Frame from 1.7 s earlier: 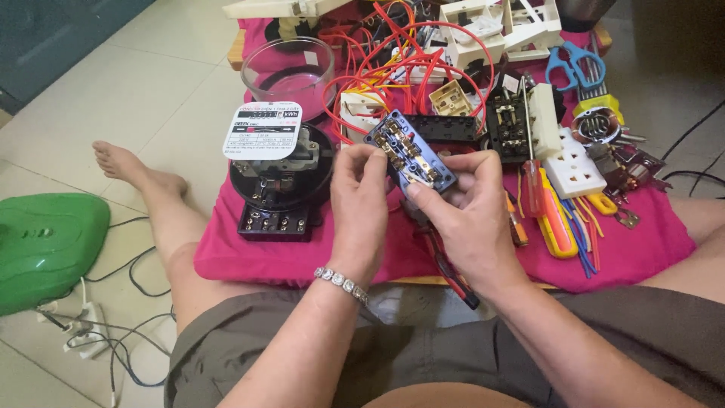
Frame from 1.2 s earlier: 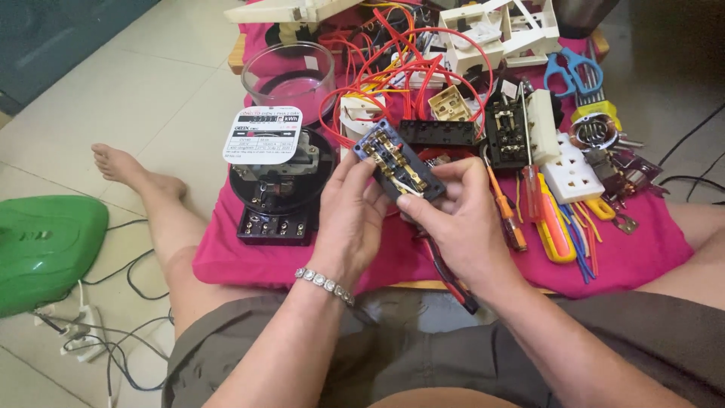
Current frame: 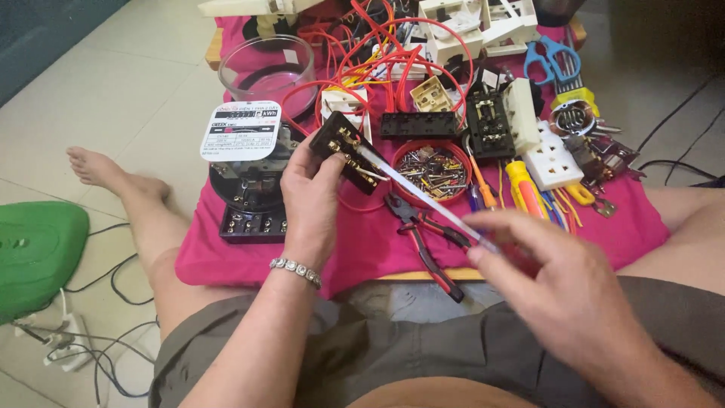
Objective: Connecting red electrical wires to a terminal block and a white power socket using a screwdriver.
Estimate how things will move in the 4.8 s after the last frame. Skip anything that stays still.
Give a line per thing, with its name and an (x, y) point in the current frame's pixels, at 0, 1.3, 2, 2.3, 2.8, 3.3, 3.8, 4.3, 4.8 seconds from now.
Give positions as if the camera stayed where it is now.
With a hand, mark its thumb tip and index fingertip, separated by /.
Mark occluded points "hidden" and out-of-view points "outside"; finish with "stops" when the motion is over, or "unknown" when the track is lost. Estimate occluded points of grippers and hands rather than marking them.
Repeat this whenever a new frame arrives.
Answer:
black socket base with brass contacts: (349, 152) (353, 151) (353, 150) (350, 149) (350, 144) (354, 143) (355, 143) (353, 138) (358, 137)
long screwdriver with red handle: (464, 228) (453, 238) (454, 246) (452, 239) (450, 230) (455, 231) (455, 233) (455, 232) (453, 240)
left hand: (337, 160)/(331, 131) (343, 164)/(340, 130) (343, 165)/(341, 129) (340, 165)/(340, 129) (341, 158)/(341, 122) (344, 160)/(344, 122) (346, 161)/(345, 120) stops
right hand: (479, 262)/(466, 227) (474, 269)/(465, 242) (485, 245)/(468, 259) (469, 263)/(461, 249) (476, 255)/(463, 249) (486, 251)/(467, 251) (486, 251)/(464, 247) (479, 262)/(466, 243) (468, 272)/(455, 247)

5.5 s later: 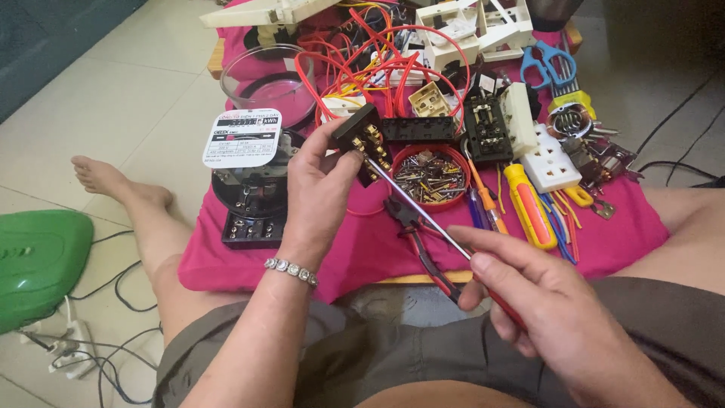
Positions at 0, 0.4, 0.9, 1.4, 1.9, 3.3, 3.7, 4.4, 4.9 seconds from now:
long screwdriver with red handle: (455, 244) (466, 250) (472, 229) (457, 233) (444, 235) (452, 241) (454, 243) (453, 238) (516, 159)
left hand: (355, 160)/(354, 121) (356, 160)/(356, 124) (341, 152)/(345, 130) (337, 152)/(337, 137) (332, 155)/(333, 139) (354, 165)/(358, 138) (356, 164)/(360, 140) (352, 159)/(356, 130) (342, 154)/(342, 134)
right hand: (483, 261)/(456, 233) (502, 252)/(477, 259) (489, 249)/(458, 213) (470, 262)/(447, 219) (463, 268)/(440, 229) (483, 260)/(454, 238) (487, 256)/(468, 274) (497, 244)/(511, 266) (535, 194)/(520, 152)

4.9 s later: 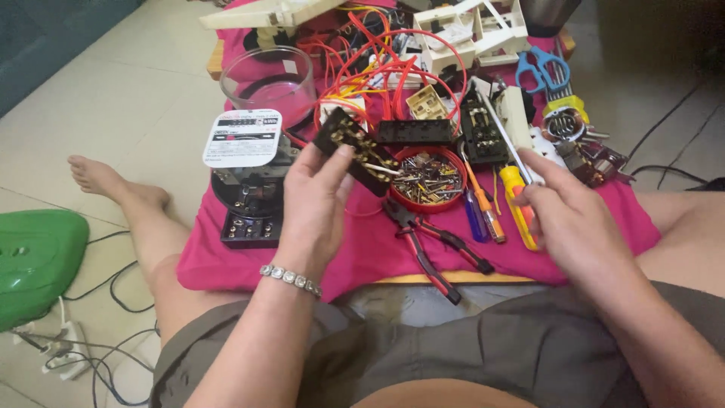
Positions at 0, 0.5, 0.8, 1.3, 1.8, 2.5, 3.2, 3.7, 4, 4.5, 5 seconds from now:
black socket base with brass contacts: (357, 151) (371, 144) (367, 135) (435, 153) (394, 181) (402, 186) (404, 187) (388, 166) (374, 167) (351, 154) hidden
long screwdriver with red handle: (518, 161) (475, 151) (452, 120) stops
white three-outlet socket cover: (546, 150) (546, 150) (546, 150) (546, 150) (535, 160) (539, 155) (556, 141) (422, 118) (381, 140) (372, 147) (378, 161)
left hand: (345, 154)/(344, 134) (357, 148)/(347, 124) (358, 146)/(335, 127) (383, 168)/(384, 168) (395, 186)/(404, 183) (405, 187)/(412, 187) (407, 190)/(412, 183) (392, 172)/(391, 155) (378, 157)/(380, 135) (385, 163)/(373, 137) (386, 161)/(372, 142)
right hand: (535, 196)/(521, 155) (478, 185)/(486, 144) (426, 164)/(430, 158) (458, 122)/(450, 127) (544, 156)/(552, 147) (540, 173)/(555, 148) (567, 144)/(592, 121) (465, 149)/(455, 131) (408, 187)/(423, 144) (389, 203)/(404, 151) (413, 174)/(408, 164)

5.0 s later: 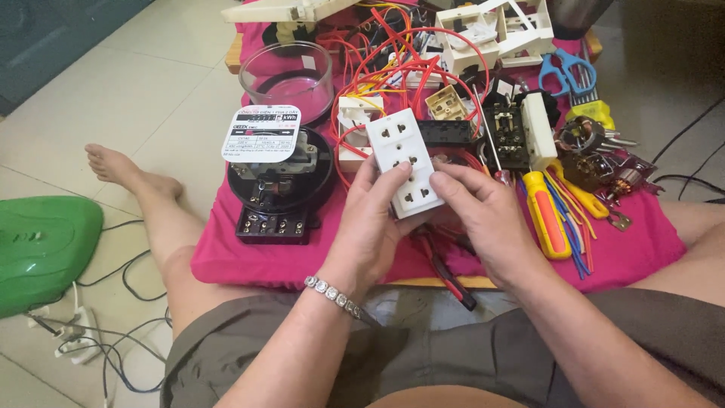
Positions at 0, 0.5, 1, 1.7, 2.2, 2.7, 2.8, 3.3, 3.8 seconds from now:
white three-outlet socket cover: (404, 163) (405, 171) (373, 176) (380, 185) (380, 195) stops
left hand: (409, 163)/(393, 143) (421, 179)/(396, 155) (382, 178)/(375, 172) (393, 184)/(386, 176) (387, 205)/(383, 187) (389, 206)/(386, 190) stops
right hand: (435, 177)/(430, 167) (424, 184)/(420, 171) (489, 185)/(484, 177) (484, 175)/(462, 176) (485, 181)/(464, 185) (480, 173)/(454, 167) (476, 172)/(445, 168) (472, 171)/(442, 172) (467, 175)/(439, 169)

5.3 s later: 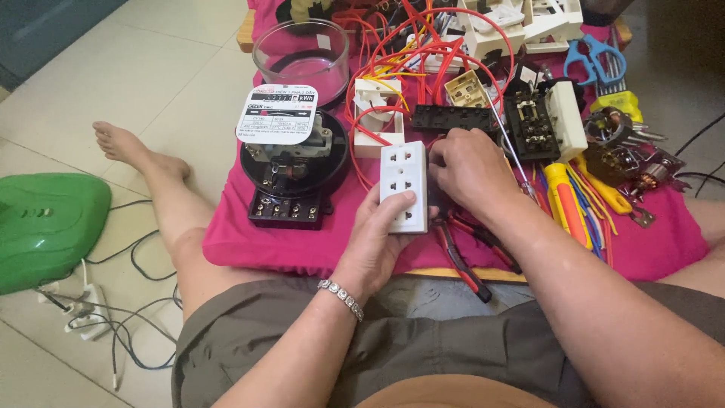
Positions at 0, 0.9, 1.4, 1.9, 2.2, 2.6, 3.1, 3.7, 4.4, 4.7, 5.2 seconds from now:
white three-outlet socket cover: (403, 187) (439, 175) (444, 172) (447, 175) (445, 176) (445, 178) (438, 176) (400, 171) (394, 162) (398, 166) (398, 167)
small metal screw: hidden (449, 159) (457, 159) (455, 161) (453, 161) (452, 165) (443, 161) (394, 153) (387, 144) (391, 148) (392, 148)
left hand: (413, 196)/(407, 180) (458, 190)/(428, 163) (459, 194)/(433, 157) (464, 194)/(434, 161) (463, 194)/(432, 163) (464, 198)/(434, 165) (457, 191)/(425, 166) (414, 170)/(398, 167) (404, 156)/(387, 158) (410, 159)/(392, 162) (411, 161)/(393, 162)
right hand: (432, 165)/(437, 167) (457, 172)/(456, 160) (464, 168)/(467, 166) (464, 166)/(468, 163) (463, 169)/(468, 158) (458, 167)/(475, 155) (462, 156)/(467, 154) (491, 165)/(492, 155) (477, 168)/(455, 170) (475, 164)/(453, 157) (480, 166)/(446, 169)

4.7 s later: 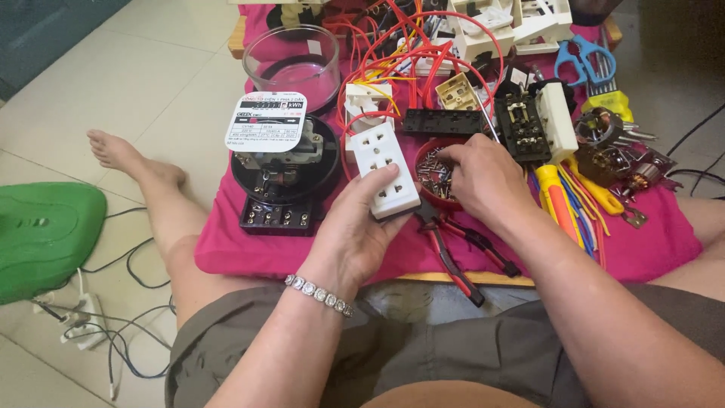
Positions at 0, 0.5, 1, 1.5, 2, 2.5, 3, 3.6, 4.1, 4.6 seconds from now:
right hand: (463, 166)/(442, 159) (468, 168)/(435, 171) (474, 164)/(439, 165) (476, 161)/(449, 157) (472, 160)/(452, 146) (478, 156)/(462, 149) (503, 158)/(473, 152) (498, 162)/(463, 159) (493, 166)/(461, 163) (489, 168)/(454, 163)

